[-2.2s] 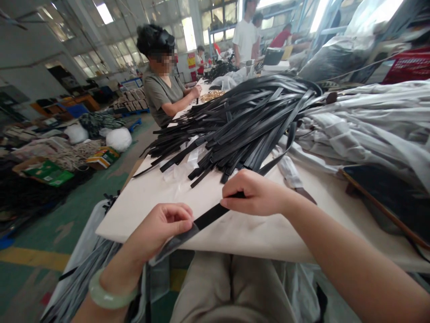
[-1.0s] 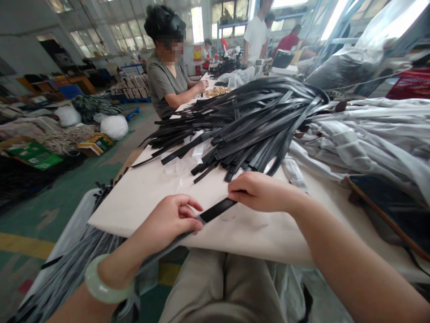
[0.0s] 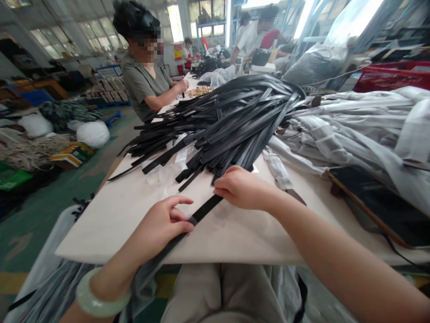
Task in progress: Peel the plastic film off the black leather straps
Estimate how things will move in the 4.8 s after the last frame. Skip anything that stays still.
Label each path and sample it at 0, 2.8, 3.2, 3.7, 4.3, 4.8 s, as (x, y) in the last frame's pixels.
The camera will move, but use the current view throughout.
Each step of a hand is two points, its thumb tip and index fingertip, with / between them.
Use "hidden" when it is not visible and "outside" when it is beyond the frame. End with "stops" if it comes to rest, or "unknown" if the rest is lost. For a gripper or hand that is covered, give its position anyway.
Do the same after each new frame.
clear plastic sleeve: hidden hidden hidden (202, 234) (226, 227) (204, 167)
left hand: (196, 226)/(194, 202) (100, 200)/(150, 184) (158, 206)/(156, 211) unknown
right hand: (212, 195)/(221, 202) (241, 143)/(225, 150) (218, 174)/(214, 170) (201, 218)/(192, 212) (195, 206)/(197, 214) (205, 169)/(208, 186)

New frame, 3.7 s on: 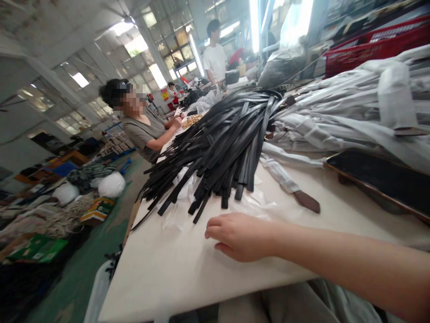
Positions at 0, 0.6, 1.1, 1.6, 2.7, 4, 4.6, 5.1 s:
black leather strap: hidden hidden hidden hidden (234, 173) (237, 198) (237, 194) (237, 191)
clear plastic sleeve: (225, 265) (243, 252) (209, 197) (201, 201) (212, 204) (221, 228) (221, 230) (219, 233)
right hand: (219, 248)/(210, 244) (207, 240)/(214, 246) (210, 199)/(217, 213) (219, 176)/(216, 174) (237, 172)/(236, 172) (241, 187)/(246, 192) (241, 183)/(244, 188) (243, 179)/(242, 181)

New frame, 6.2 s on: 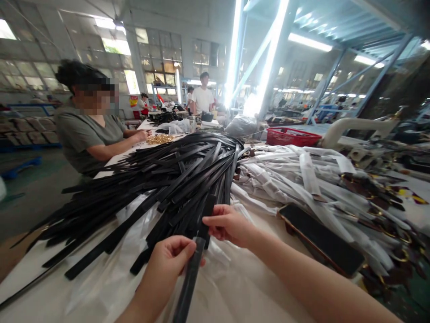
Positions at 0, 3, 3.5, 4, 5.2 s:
black leather strap: hidden hidden hidden (249, 202) (230, 197)
clear plastic sleeve: hidden (213, 241) (224, 248) outside (189, 260)
right hand: (202, 220)/(211, 225) (198, 225)/(200, 234) (212, 221)/(218, 228) outside (222, 217)/(234, 220)

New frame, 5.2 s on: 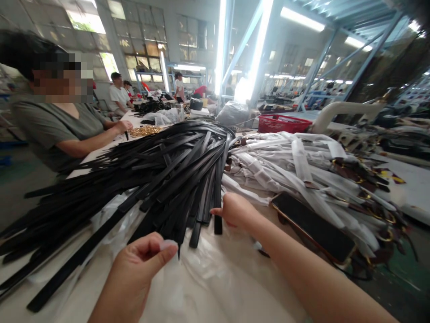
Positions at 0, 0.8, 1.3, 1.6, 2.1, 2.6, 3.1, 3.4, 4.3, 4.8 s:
black leather strap: (218, 193) (229, 195) (223, 196) (198, 205) (183, 231) (175, 248) (163, 301) (178, 289) (182, 262) (170, 276)
clear plastic sleeve: (171, 269) (175, 285) (177, 288) (175, 293) (175, 317) outside outside outside outside outside
left hand: (177, 245)/(159, 259) (184, 255)/(183, 259) (186, 252)/(188, 268) (189, 253)/(180, 281) (191, 255)/(190, 272) (194, 257)/(191, 275) (190, 264)/(192, 276) (194, 277)/(191, 303) (193, 260)/(189, 278) (188, 253)/(182, 273)
right hand: (211, 213)/(224, 215) (199, 239)/(201, 239) (196, 237)/(204, 237) (196, 209)/(196, 222) (194, 206)/(186, 216) (196, 210)/(188, 216) (184, 247)/(179, 249) (198, 230)/(184, 233) (197, 212)/(191, 222) (180, 237)/(187, 252)

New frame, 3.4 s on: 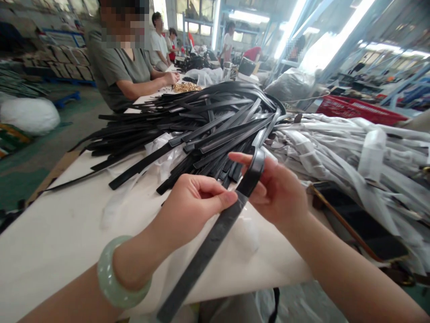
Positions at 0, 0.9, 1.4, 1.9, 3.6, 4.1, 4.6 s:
black leather strap: (247, 184) (235, 177) (220, 187) (227, 181) hidden hidden hidden
clear plastic sleeve: (202, 256) (210, 232) (203, 225) (192, 248) hidden hidden hidden
clear plastic sleeve: hidden hidden hidden hidden (123, 192) (147, 190) (182, 186)
left hand: (239, 196)/(234, 211) (233, 190)/(224, 203) (227, 185)/(217, 198) (231, 187)/(218, 198) (94, 201)/(98, 191) unknown
right hand: (256, 160)/(236, 163) (245, 154)/(233, 164) (223, 171)/(222, 187) (235, 161)/(225, 173) (228, 178)/(225, 180) (217, 199)/(211, 197) (213, 196)/(213, 198)

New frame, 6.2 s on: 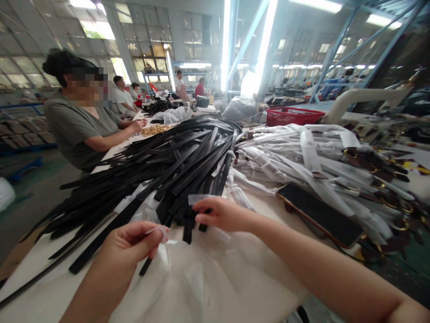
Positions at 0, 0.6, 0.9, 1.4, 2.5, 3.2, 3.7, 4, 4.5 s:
clear plastic sleeve: (165, 256) (179, 259) (181, 263) (187, 259) (181, 266) (182, 277) (178, 286) (181, 289) (188, 304)
black leather strap: hidden (208, 198) (211, 197) (196, 215) (196, 212) (196, 218) (190, 231) (195, 224) (201, 236)
clear plastic sleeve: (208, 205) (234, 191) stops
left hand: (167, 234)/(164, 236) (185, 233)/(186, 228) (191, 238)/(188, 222) (192, 239)/(182, 215) (194, 243)/(185, 217) (195, 241)/(182, 218) (194, 238)/(181, 214) (196, 241)/(181, 214) (203, 257)/(185, 212)
right hand: (198, 219)/(193, 209) (211, 215)/(204, 203) (208, 190)/(213, 195) (194, 222)/(190, 224) (193, 230)/(187, 234) (199, 207)/(194, 205) (199, 211)/(182, 208) (208, 196)/(191, 190) (205, 206)/(190, 196)

